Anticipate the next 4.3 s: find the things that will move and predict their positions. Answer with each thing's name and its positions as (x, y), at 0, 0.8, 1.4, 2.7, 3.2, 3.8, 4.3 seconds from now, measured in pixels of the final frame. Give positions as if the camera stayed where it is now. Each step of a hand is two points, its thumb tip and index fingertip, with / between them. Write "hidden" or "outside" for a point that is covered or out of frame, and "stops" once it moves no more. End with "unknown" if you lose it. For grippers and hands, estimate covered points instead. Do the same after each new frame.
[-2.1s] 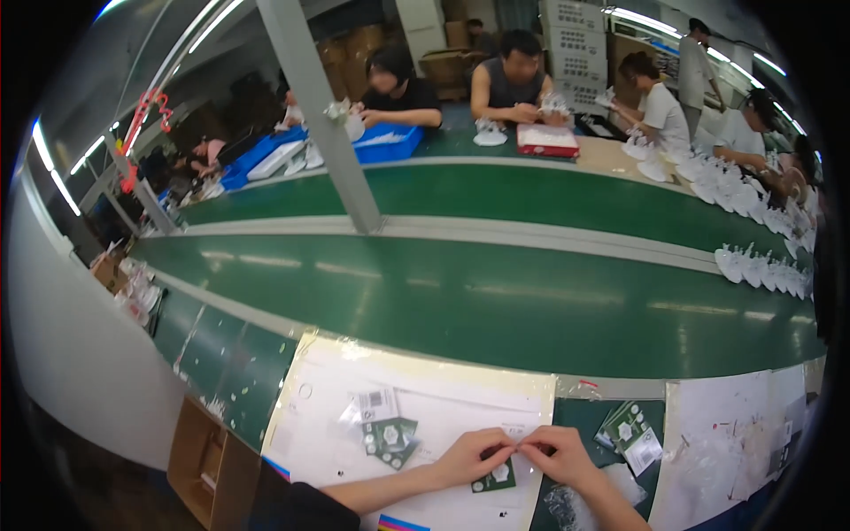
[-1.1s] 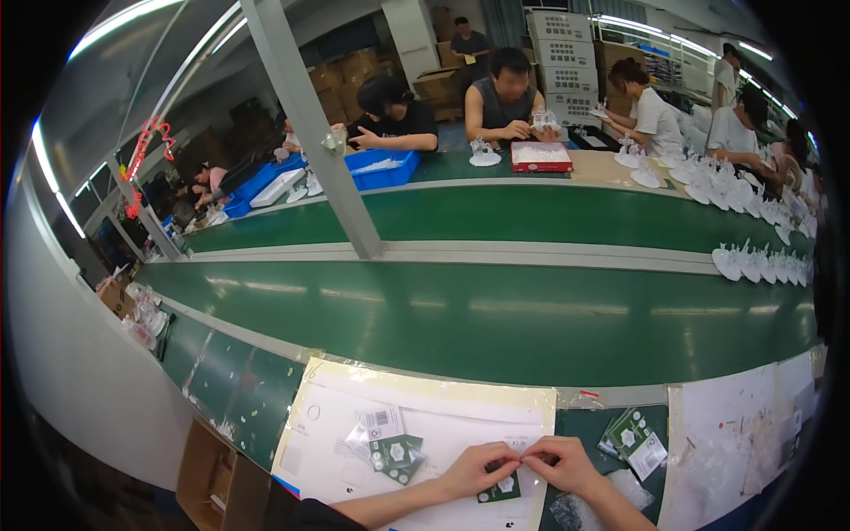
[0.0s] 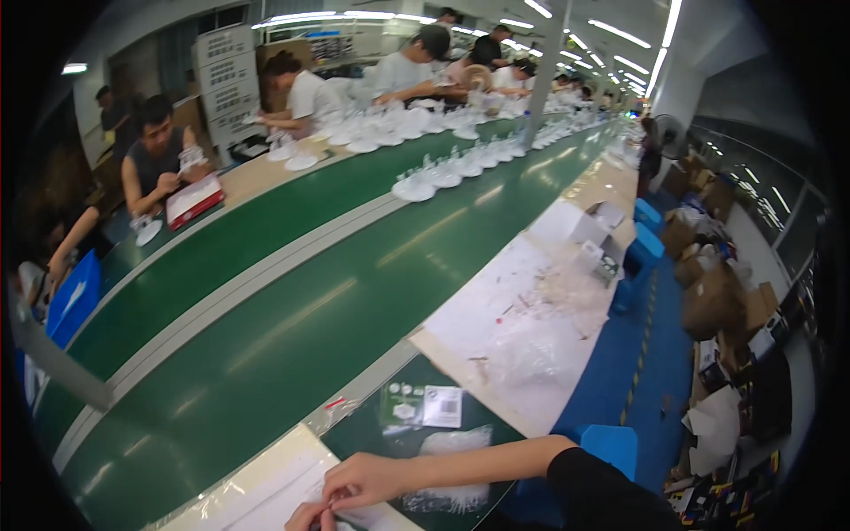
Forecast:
left hand: (330, 511)/(333, 507) (330, 509)/(330, 505) (337, 501)/(330, 496) (350, 507)/(329, 491) (345, 506)/(325, 490) (345, 507)/(325, 492) (358, 515)/(333, 493)
right hand: (340, 507)/(333, 499) (335, 500)/(333, 491) (344, 488)/(341, 478) (352, 498)/(345, 487) (351, 493)/(345, 484) (350, 489)/(344, 485) (354, 499)/(350, 496)

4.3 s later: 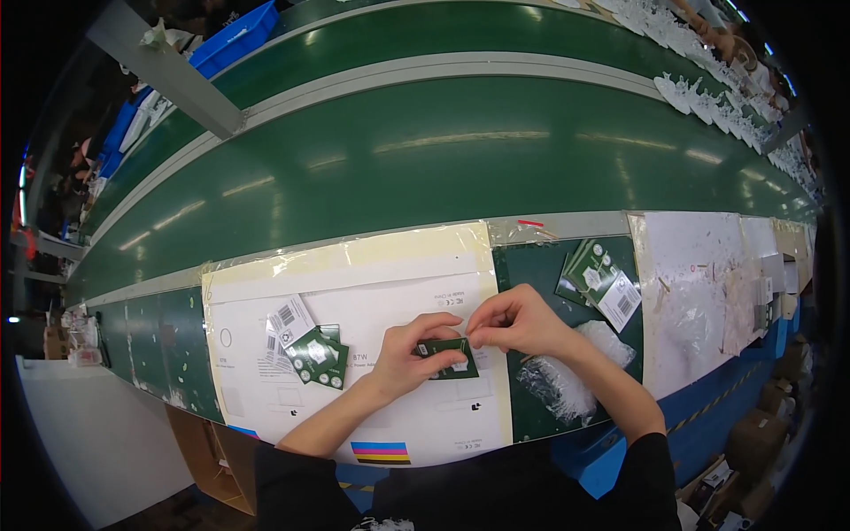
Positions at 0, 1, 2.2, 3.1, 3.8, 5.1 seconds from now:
green card in a clear plastic sleeve: (449, 357) (445, 350) (445, 349) (443, 338) stops
left hand: (461, 357)/(455, 320) (453, 335)/(453, 325) (447, 333)/(449, 322) (448, 323)/(451, 309) stops
right hand: (474, 340)/(471, 333) (476, 323)/(477, 313) (475, 330)/(476, 318) (481, 305)/(482, 297) (483, 304)/(481, 297) (483, 313)/(485, 307)

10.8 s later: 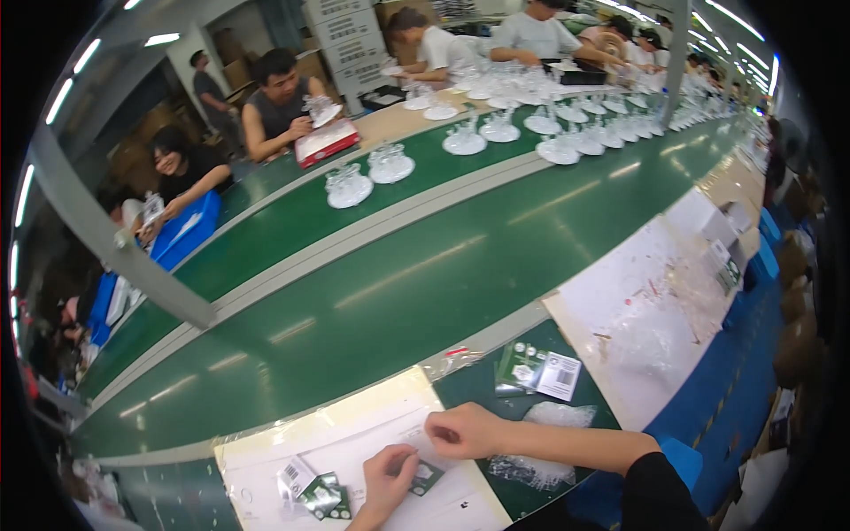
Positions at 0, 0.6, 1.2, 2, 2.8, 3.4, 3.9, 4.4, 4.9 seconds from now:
green card in a clear plastic sleeve: (421, 475) (420, 462) (430, 464) (421, 474) (428, 470) (445, 460) (458, 462) (462, 462) (465, 454)
left hand: (415, 458)/(412, 451) (400, 445)/(384, 417) (432, 444)/(428, 423) (427, 441)/(434, 427) (434, 441)/(440, 441) (453, 433)/(454, 430) (463, 428)/(464, 425) (466, 432)/(468, 427) (471, 422)/(472, 418)
right hand: (436, 447)/(438, 438) (444, 425)/(448, 424) (445, 439)/(448, 433) (447, 441)/(447, 436) (449, 438)/(449, 432) (460, 431)/(460, 425) (472, 423)/(472, 417) (479, 426)/(478, 419) (482, 419)/(481, 412)

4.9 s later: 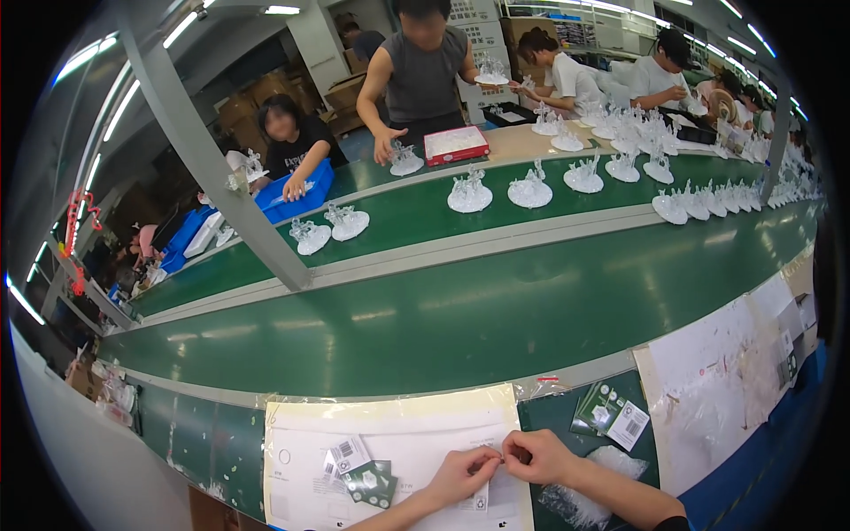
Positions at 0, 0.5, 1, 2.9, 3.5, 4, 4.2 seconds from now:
green card in a clear plastic sleeve: (475, 490) (485, 488) (493, 484) stops
left hand: (496, 461)/(498, 458) (504, 457)/(508, 454) (511, 455)/(515, 452) stops
right hand: (506, 462)/(509, 456) (515, 458)/(518, 452) (521, 454)/(524, 448) stops

